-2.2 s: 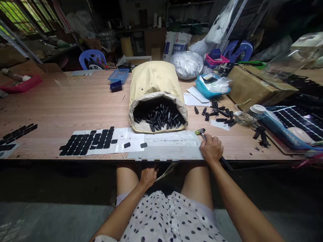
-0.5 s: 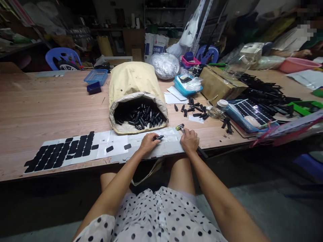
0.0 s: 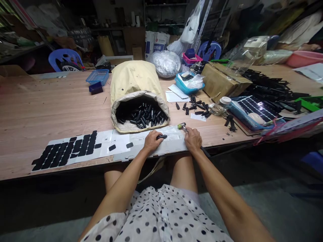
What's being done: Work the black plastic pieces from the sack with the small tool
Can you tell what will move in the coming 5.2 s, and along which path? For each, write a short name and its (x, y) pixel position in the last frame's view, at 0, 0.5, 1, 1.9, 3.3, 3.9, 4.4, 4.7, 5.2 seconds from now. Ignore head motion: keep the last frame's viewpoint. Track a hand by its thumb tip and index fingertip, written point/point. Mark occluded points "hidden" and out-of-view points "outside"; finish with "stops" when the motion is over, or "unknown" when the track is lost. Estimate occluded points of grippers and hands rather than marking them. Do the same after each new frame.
small yellow-faced mallet: (185, 130) (175, 134) (175, 134) (172, 139) (170, 139) (184, 133) (182, 130) stops
black plastic piece: (162, 136) (163, 137) (163, 137) (162, 137) (162, 138) (163, 138) (162, 137) (163, 142) (162, 148)
left hand: (161, 139)/(163, 136) (163, 138)/(164, 135) (163, 139)/(165, 136) (163, 138)/(164, 137) (162, 140)/(165, 137) (160, 139)/(164, 136) (161, 139)/(163, 136) (161, 144)/(164, 141) (160, 150)/(163, 149)
right hand: (187, 133)/(184, 128) (178, 138)/(172, 133) (178, 138)/(173, 132) (175, 142)/(169, 137) (172, 143)/(166, 138) (186, 137)/(182, 132) (184, 132)/(182, 128) stops

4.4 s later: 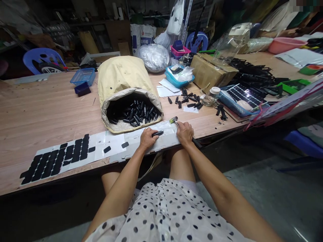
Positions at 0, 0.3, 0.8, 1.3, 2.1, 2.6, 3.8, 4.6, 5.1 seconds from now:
small yellow-faced mallet: (177, 124) (177, 124) (177, 123) (177, 123) (177, 124) (176, 124) (166, 132) (177, 122) (178, 122)
black plastic piece: (158, 134) (159, 138) (158, 144) hidden hidden hidden hidden hidden hidden
left hand: (157, 135)/(159, 132) (158, 141)/(159, 137) (157, 146)/(159, 145) (143, 160)/(145, 170) (132, 122)/(132, 121) (151, 135)/(152, 133) (158, 136)/(159, 134) (159, 138)/(160, 136) (140, 168)/(140, 167)
right hand: (179, 126)/(176, 123) (179, 127)/(177, 123) (179, 127)/(177, 123) (179, 127)/(178, 123) (178, 128)/(178, 124) (178, 127)/(177, 123) (169, 137)/(163, 132) (178, 125)/(177, 121) (179, 125)/(177, 121)

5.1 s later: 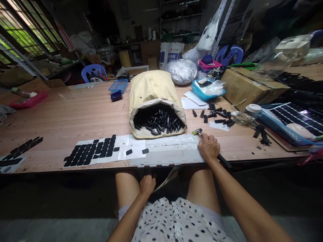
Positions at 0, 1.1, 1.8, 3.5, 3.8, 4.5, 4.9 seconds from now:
small yellow-faced mallet: (201, 136) (199, 136) (190, 144) (200, 136) stops
left hand: (153, 177)/(154, 176) (171, 143)/(173, 141) (176, 148)/(177, 139) (156, 176)/(159, 173) (157, 178)/(160, 177) (149, 120)/(151, 119) (150, 125)/(152, 122)
right hand: (202, 139)/(201, 135) (200, 139)/(199, 134) (193, 149)/(187, 143) (201, 139)/(200, 135) stops

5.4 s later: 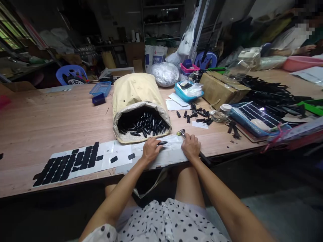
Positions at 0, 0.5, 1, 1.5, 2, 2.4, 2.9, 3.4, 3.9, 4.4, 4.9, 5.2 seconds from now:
small yellow-faced mallet: (184, 136) (185, 137) (177, 144) (171, 148) (186, 138) (186, 137) (186, 137) (186, 137) (185, 137) (185, 137) (180, 146) (176, 146)
black plastic piece: (163, 143) (166, 146) (167, 146) (165, 146) (167, 146) (171, 159) hidden hidden hidden hidden hidden hidden
left hand: (160, 144)/(161, 142) (165, 147)/(166, 145) (166, 147)/(167, 145) (166, 147)/(167, 146) (166, 148)/(167, 146) (168, 162)/(169, 160) (146, 182)/(146, 180) (135, 133)/(136, 134) (137, 133)/(135, 133) (165, 147)/(167, 145) stops
right hand: (186, 139)/(185, 135) (186, 140)/(183, 135) (180, 149)/(174, 143) (175, 152)/(169, 146) (188, 140)/(186, 136) (188, 141)/(186, 136) (188, 140)/(187, 136) (187, 141)/(186, 136) (187, 141)/(186, 136) (186, 141)/(185, 136) (183, 148)/(177, 142) (179, 150)/(173, 144)

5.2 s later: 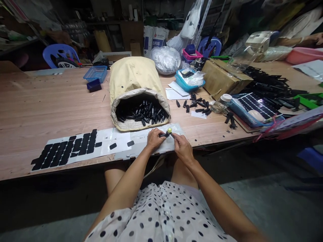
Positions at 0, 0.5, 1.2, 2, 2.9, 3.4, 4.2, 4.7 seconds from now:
small yellow-faced mallet: (173, 135) (170, 135) (182, 128) (182, 128) (181, 128) (176, 134) (177, 128) (184, 126)
black plastic piece: (164, 135) (163, 135) (169, 150) hidden hidden hidden hidden hidden
black plastic piece: hidden hidden hidden hidden (165, 136) (166, 135) (167, 135) (168, 144)
left hand: (164, 137)/(165, 136) (164, 137)/(165, 136) (167, 153)/(168, 151) (142, 132)/(144, 132) (163, 138)/(164, 136) (164, 138)/(165, 136) (165, 138)/(166, 135) (165, 146)/(167, 145)
right hand: (176, 138)/(171, 133) (174, 138)/(168, 133) (184, 131)/(183, 127) (183, 131)/(183, 127) (183, 130)/(182, 126) (179, 137)/(173, 131) (180, 133)/(175, 127) (185, 129)/(183, 125)

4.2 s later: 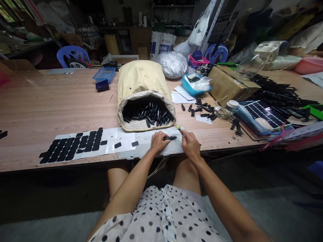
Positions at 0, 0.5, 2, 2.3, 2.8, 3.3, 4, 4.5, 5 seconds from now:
small yellow-faced mallet: (181, 132) (187, 130) (187, 130) (187, 130) (184, 132) (177, 139) (188, 130) stops
black plastic piece: (171, 138) (171, 147) hidden hidden hidden hidden hidden hidden hidden
black plastic piece: hidden hidden hidden (166, 137) (166, 137) (167, 137) (168, 137) (169, 161) hidden
left hand: (168, 140)/(169, 138) (168, 149)/(170, 147) (143, 128)/(147, 125) (165, 141)/(166, 138) (166, 139)/(167, 137) (168, 139)/(168, 137) (168, 140)/(169, 137) (167, 162)/(169, 159) unknown
right hand: (184, 136)/(179, 130) (189, 133)/(187, 129) (187, 133)/(187, 129) (187, 133)/(187, 128) (186, 137)/(182, 131) (180, 143)/(174, 137) (190, 134)/(186, 129) stops

